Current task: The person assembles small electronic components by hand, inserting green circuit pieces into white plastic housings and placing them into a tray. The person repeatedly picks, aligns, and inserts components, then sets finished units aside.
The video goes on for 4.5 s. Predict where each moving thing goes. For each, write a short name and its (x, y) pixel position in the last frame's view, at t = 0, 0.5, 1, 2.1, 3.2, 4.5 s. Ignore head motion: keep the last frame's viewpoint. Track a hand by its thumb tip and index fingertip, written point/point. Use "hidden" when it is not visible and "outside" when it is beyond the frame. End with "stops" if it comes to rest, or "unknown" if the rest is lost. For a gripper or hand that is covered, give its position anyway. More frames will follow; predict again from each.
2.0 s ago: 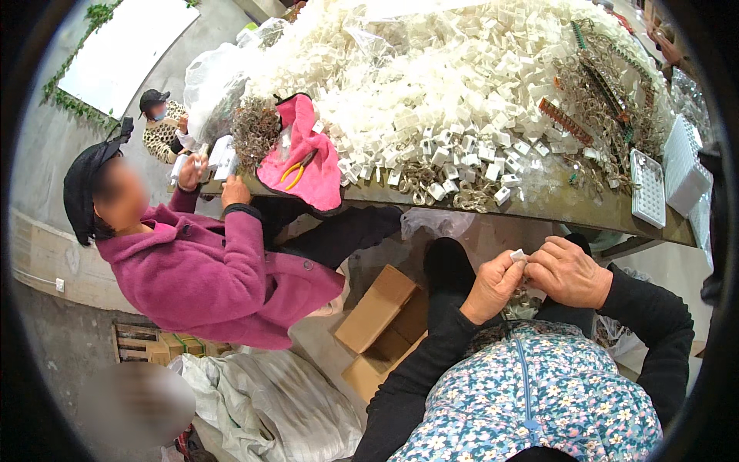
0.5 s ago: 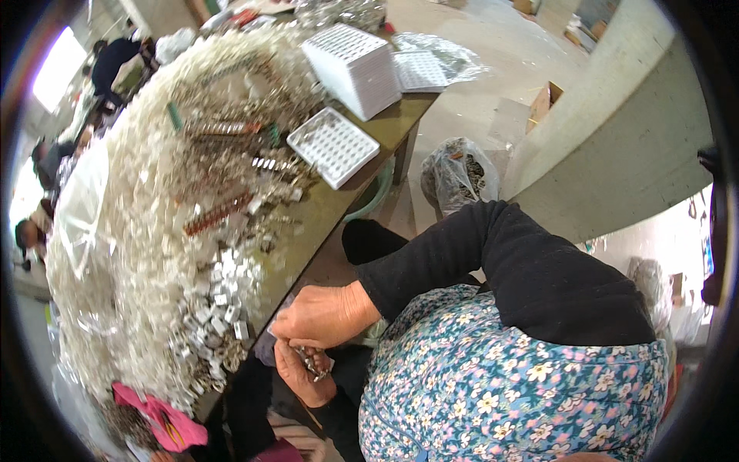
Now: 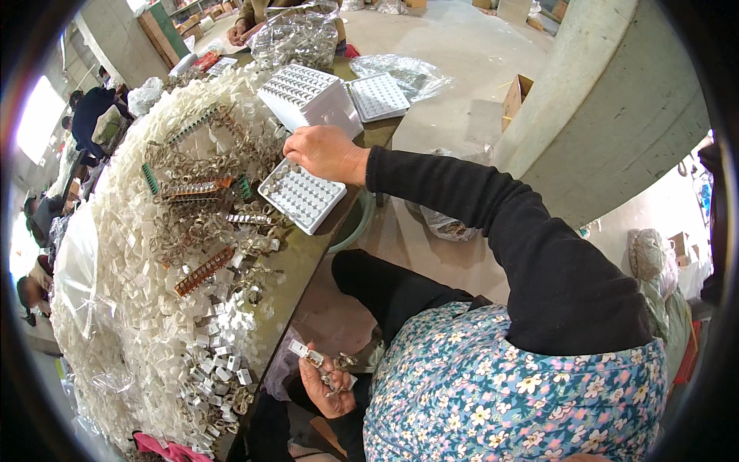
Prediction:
white hinged plastic housing with metal key clasps: (307, 353) (307, 357) (310, 355) (293, 354) (283, 352) (274, 354)
left hand: (299, 364)/(308, 346) (298, 366)/(308, 349) (300, 364)/(311, 347) (285, 365)/(297, 346) (285, 361)/(298, 352) (273, 366)/(287, 356)
right hand: (288, 160)/(289, 160) (276, 190)/(276, 185) (270, 185)/(276, 181) (264, 191)/(275, 182) (298, 362)/(292, 352) (293, 365)/(286, 355)

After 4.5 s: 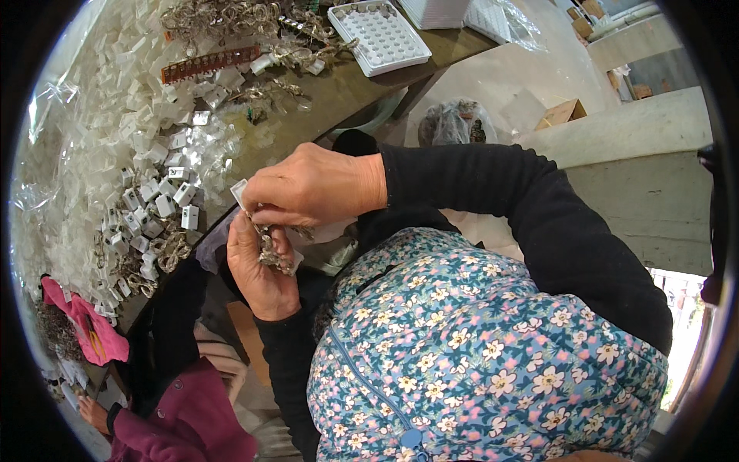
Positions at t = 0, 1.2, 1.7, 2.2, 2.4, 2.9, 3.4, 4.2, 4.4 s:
white hinged plastic housing with metal key clasps: (245, 199) (252, 208) (251, 208) (244, 213) (251, 214) (248, 213) (203, 231) (195, 200) (203, 191)
small stack of silver button cells: hidden hidden hidden hidden hidden (254, 195) (233, 180) hidden hidden
left hand: (235, 217)/(258, 210) (240, 226)/(265, 222) (243, 226)/(265, 220) (236, 228)/(252, 215) (235, 228)/(251, 212) (231, 231)/(256, 218) (183, 250)/(209, 233) (178, 217)/(193, 195) (185, 213)/(202, 198)
right hand: (265, 222)/(263, 205) (291, 234)/(269, 229) (293, 228)/(273, 219) (272, 215)/(260, 204) (273, 204)/(265, 192) (270, 197)/(260, 184) (241, 183)/(239, 170) (366, 40)/(375, 34) (377, 33)/(384, 31)

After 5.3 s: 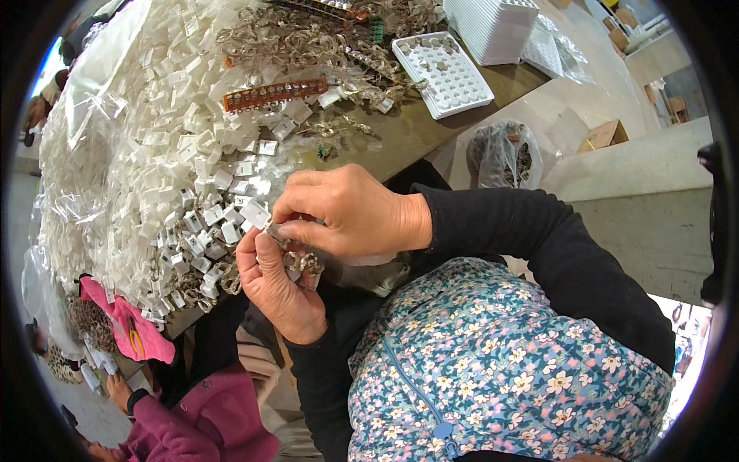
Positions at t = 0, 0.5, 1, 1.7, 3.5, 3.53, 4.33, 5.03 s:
white hinged plastic housing with metal key clasps: (263, 221) (272, 222) (266, 229) (272, 220) (261, 195) (260, 194) (241, 194) (239, 184)
left hand: (258, 236)/(262, 229) (261, 235)/(270, 231) (250, 246)/(271, 234) (277, 232)/(273, 227) (261, 213)/(253, 214) (260, 213)/(253, 214) (225, 209)/(248, 202) (241, 193)/(231, 185)
right hand: (292, 230)/(289, 218) (289, 230)/(295, 225) (293, 181)/(294, 170) (293, 230)/(287, 222) (282, 215)/(282, 211) (282, 215)/(283, 211) (277, 212)/(276, 190) (272, 209)/(284, 207)

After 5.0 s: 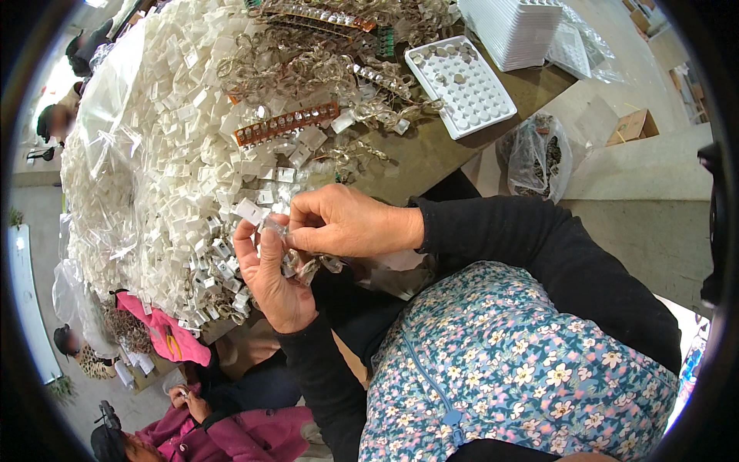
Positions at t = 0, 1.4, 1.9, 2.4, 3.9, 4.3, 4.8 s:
white hinged plastic housing with metal key clasps: (260, 218) (276, 206) (274, 203) (255, 220) (278, 227) (283, 234) (273, 258)
tiny green circuit piece: hidden (282, 212) (287, 197) (287, 197) (287, 231) (293, 233) (288, 253)
left hand: (262, 229)/(253, 216) (272, 217)/(263, 216) (273, 216)/(259, 209) (244, 235)/(250, 219) (285, 241)/(276, 232) (295, 238)/(296, 221) (276, 260)/(282, 237)
right hand: (293, 241)/(306, 235) (295, 215)/(297, 207) (296, 196)/(299, 199) (299, 196)/(296, 195) (298, 232)/(301, 237) (310, 231)/(308, 238) (306, 255)/(303, 251)

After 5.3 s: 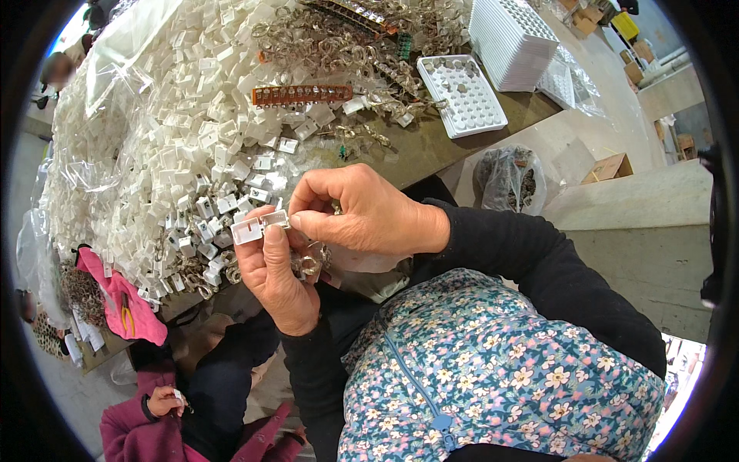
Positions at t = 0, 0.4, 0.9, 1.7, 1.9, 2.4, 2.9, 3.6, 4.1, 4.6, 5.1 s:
white hinged plastic housing with metal key clasps: (260, 226) (254, 234) (254, 239) (274, 224) (275, 209) (262, 215) (270, 217) (312, 201) (302, 206) (294, 206) (310, 195)
tiny green circuit piece: (277, 221) (270, 223) (271, 234) hidden hidden hidden hidden hidden hidden hidden hidden
silver button cell: hidden hidden hidden hidden hidden hidden (446, 76) (316, 218) (306, 219) (312, 215) (318, 210)
left hand: (272, 227)/(268, 211) (269, 229)/(259, 218) (261, 242)/(262, 227) (254, 229)/(269, 198) (256, 221)/(271, 195) (245, 220)/(266, 187) (252, 224)/(274, 196) (299, 220)/(317, 216) (283, 213)/(297, 207) (275, 213)/(292, 204) (293, 212)/(309, 204)
right hand: (299, 223)/(301, 218) (292, 227)/(297, 224) (290, 237)/(295, 234) (299, 229)/(301, 228) (314, 213)/(317, 206) (466, 86)/(461, 84) (453, 81)/(447, 78) (337, 227)/(335, 217) (389, 126)/(381, 118) (446, 87)/(444, 85) (417, 108)/(414, 99)

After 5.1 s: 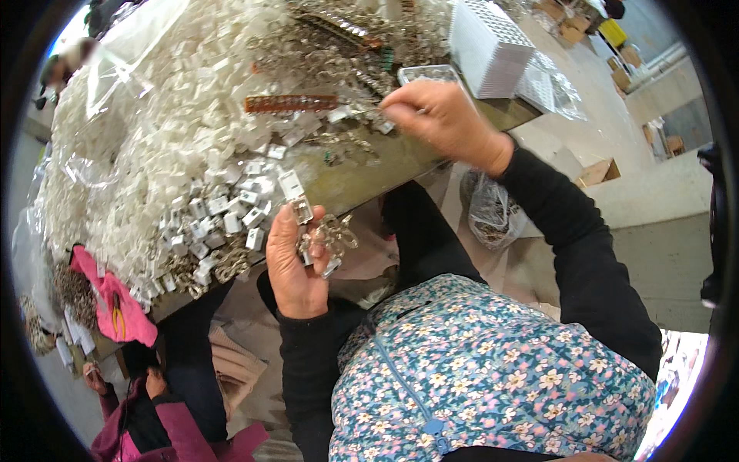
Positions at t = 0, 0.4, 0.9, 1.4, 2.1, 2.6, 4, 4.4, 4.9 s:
white hinged plastic housing with metal key clasps: (297, 198) (302, 194) (304, 201) (295, 201) (293, 203) (293, 202) (303, 208) (287, 219) (286, 213)
silver button cell: (381, 109) (305, 206) hidden hidden hidden hidden hidden hidden hidden
silver button cell: hidden hidden hidden hidden hidden (394, 75) (309, 223) hidden hidden
left hand: (280, 213)/(295, 206) (288, 210)/(307, 210) (294, 208)/(308, 212) (281, 212)/(295, 208) (281, 211)/(293, 204) (278, 211)/(291, 206) (292, 224)/(305, 225) (291, 231)/(292, 228) (275, 237)/(287, 225)
right hand: (396, 115)/(393, 107) (336, 211)/(314, 195) (319, 208)/(320, 200) (404, 76)/(400, 73) (411, 78)/(403, 72) (414, 85)/(401, 78) (317, 223)/(313, 215) (298, 228)/(295, 223) (292, 212)/(278, 202)

